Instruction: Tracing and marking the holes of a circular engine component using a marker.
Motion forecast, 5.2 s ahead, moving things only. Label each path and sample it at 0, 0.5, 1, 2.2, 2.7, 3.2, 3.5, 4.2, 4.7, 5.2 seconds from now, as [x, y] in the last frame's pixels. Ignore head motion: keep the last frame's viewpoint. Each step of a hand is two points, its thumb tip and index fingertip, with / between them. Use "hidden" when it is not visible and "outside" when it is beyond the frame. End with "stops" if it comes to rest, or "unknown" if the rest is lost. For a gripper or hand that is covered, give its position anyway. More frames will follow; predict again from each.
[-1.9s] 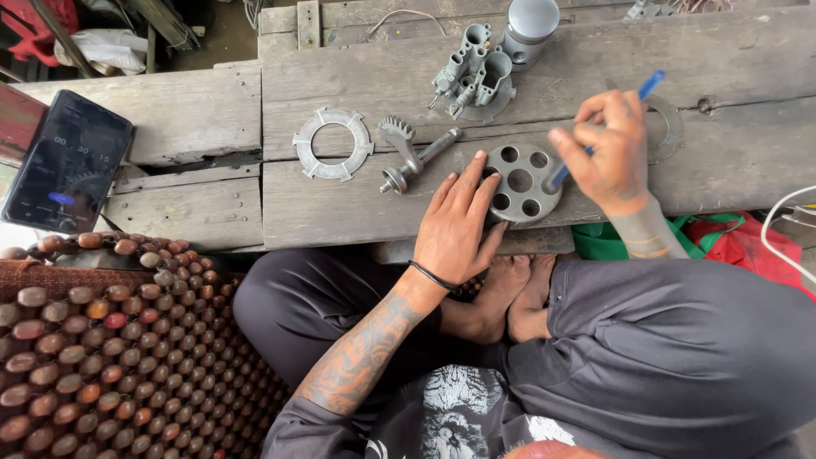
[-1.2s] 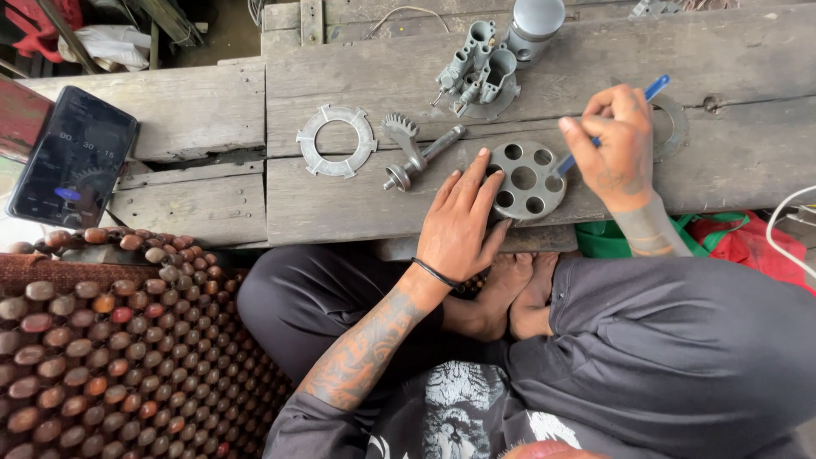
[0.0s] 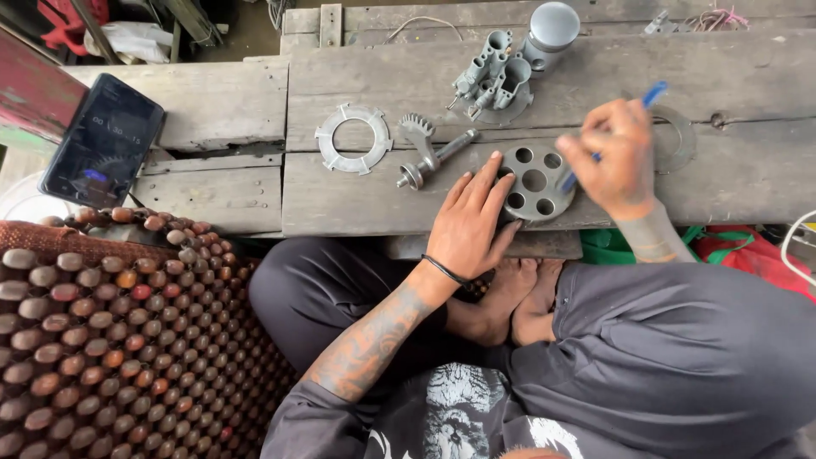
blue-handled marking tool: [612, 138] [611, 134] [590, 142] [613, 138] [602, 148] [606, 147] [609, 145] [601, 148] [616, 138] [613, 137]
right hand: [558, 136]/[593, 161] [568, 125]/[593, 155] [537, 148]/[569, 169] [571, 131]/[589, 156] [559, 149]/[580, 170] [558, 150]/[583, 168] [559, 150]/[585, 168] [556, 160]/[581, 173] [567, 136]/[591, 158] [573, 129]/[594, 155]

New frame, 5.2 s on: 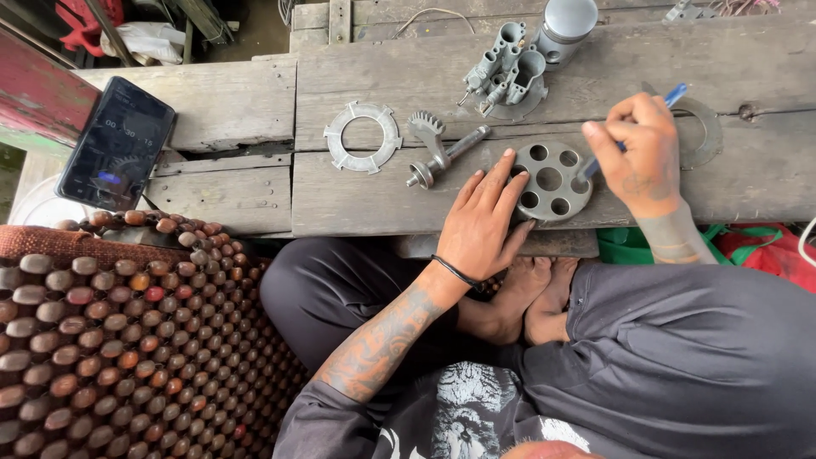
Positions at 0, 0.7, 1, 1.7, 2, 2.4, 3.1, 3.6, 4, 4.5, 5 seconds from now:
right hand: [590, 124]/[611, 151] [575, 146]/[604, 161] [573, 146]/[602, 162] [577, 129]/[611, 160] [580, 127]/[611, 155] [579, 129]/[615, 157] [584, 121]/[606, 142] [569, 137]/[592, 152] [585, 123]/[613, 154] [594, 116]/[617, 148] [586, 118]/[608, 143]

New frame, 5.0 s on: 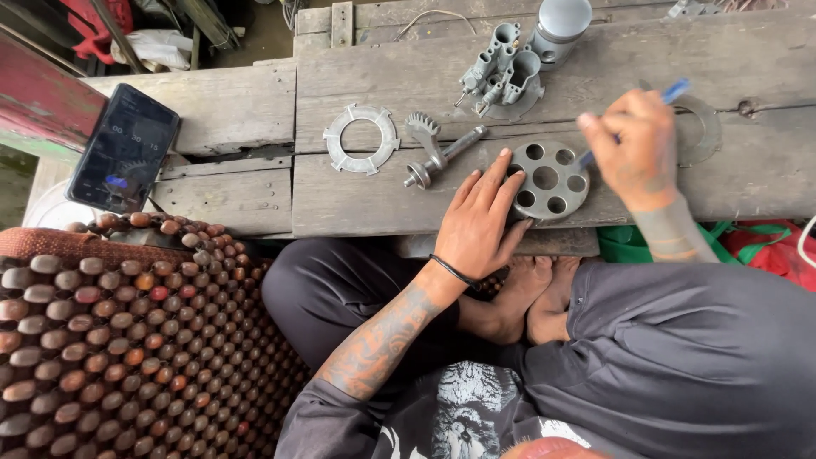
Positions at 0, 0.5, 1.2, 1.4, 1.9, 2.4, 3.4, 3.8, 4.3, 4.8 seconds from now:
blue-handled marking tool: [631, 125] [614, 133] [640, 127] [638, 125] [638, 125] [635, 127] [614, 136] [635, 126] stops
left hand: [529, 221]/[521, 175] [529, 221]/[520, 173] [528, 221]/[521, 174] [528, 222]/[521, 175] [528, 221]/[520, 175] [529, 220]/[522, 174] [526, 220]/[518, 174] [527, 219]/[520, 173] [529, 228]/[520, 177] [535, 329]/[542, 316]
right hand: [583, 117]/[605, 142] [562, 136]/[592, 162] [588, 118]/[613, 149] [593, 112]/[621, 149] [588, 116]/[617, 150] [588, 118]/[615, 156] [564, 148]/[596, 168] [583, 123]/[613, 153] [594, 124]/[619, 156] [589, 114]/[621, 153]

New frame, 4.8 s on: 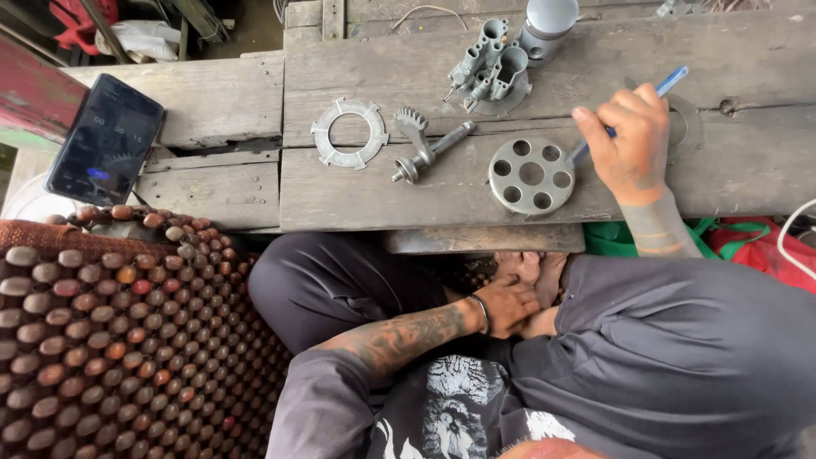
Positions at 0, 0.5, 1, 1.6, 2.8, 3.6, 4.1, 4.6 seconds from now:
blue-handled marking tool: [627, 115] [620, 122] [618, 123] [622, 122] [627, 124] [620, 121] [608, 125] [602, 130]
left hand: [526, 323]/[533, 310] [548, 290]/[541, 282] [553, 302]/[562, 284] [565, 294]/[558, 276] [548, 307]/[556, 295] [562, 286]/[548, 275] [540, 303]/[553, 296] [535, 301]/[545, 297]
right hand: [579, 107]/[611, 146] [563, 118]/[600, 151] [565, 128]/[599, 152] [571, 117]/[603, 152] [579, 114]/[609, 156] [574, 116]/[606, 154] [561, 117]/[595, 148] [548, 133]/[584, 161]

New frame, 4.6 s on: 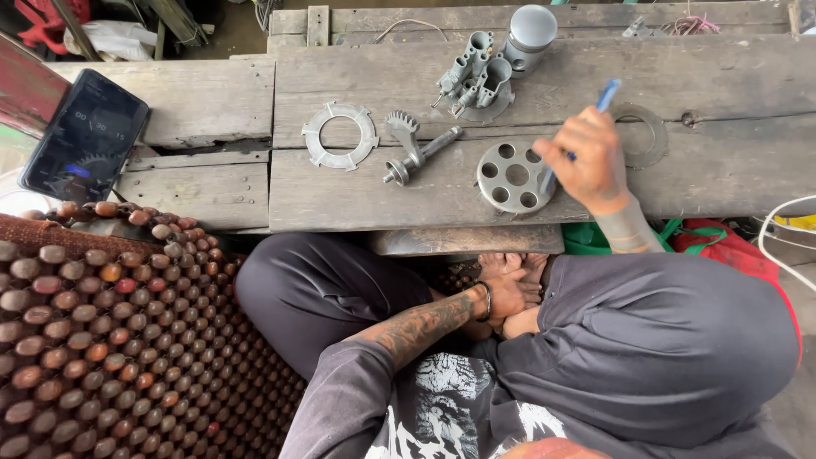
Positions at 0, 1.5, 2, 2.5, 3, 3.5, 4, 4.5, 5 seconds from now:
blue-handled marking tool: [581, 135] [604, 129] [623, 127] [631, 132] [658, 134] [641, 128] [624, 122] [608, 116] [575, 94]
left hand: [518, 303]/[527, 299] [540, 306]/[532, 302] [529, 310]/[535, 300] [536, 295]/[539, 295] [515, 337]/[540, 308] [521, 348]/[556, 323] [549, 338]/[572, 320] [471, 241]/[476, 219] [540, 201]/[494, 155]
right hand: [533, 137]/[565, 164] [564, 123]/[583, 145] [589, 100]/[598, 132] [590, 110]/[604, 132] [662, 134]/[673, 124] [634, 259]/[634, 265] [649, 218]/[659, 222] [576, 135]/[595, 127] [511, 115]/[551, 112]

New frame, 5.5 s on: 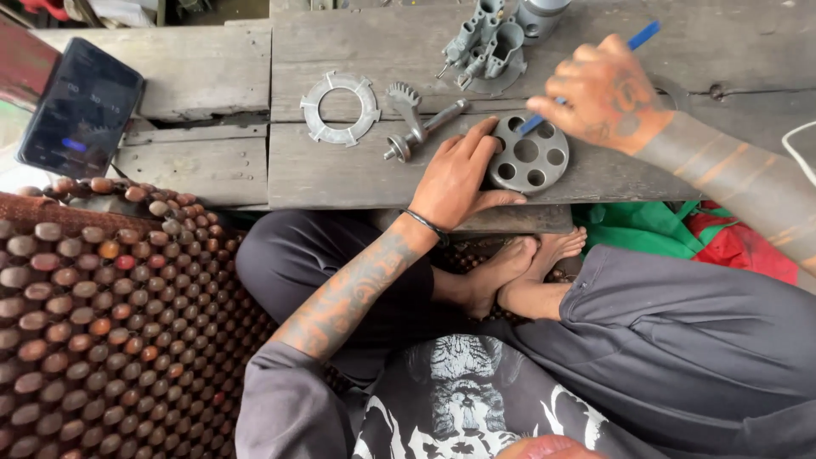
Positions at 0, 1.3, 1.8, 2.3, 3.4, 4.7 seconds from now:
blue-handled marking tool: [588, 79] [619, 91] [576, 113] [619, 103] [600, 130] [633, 117]
right hand: [527, 103]/[565, 104] [557, 101]/[599, 118] [514, 137]/[552, 141] [555, 121]/[597, 127] [538, 159]/[577, 154] [561, 127]/[597, 133]

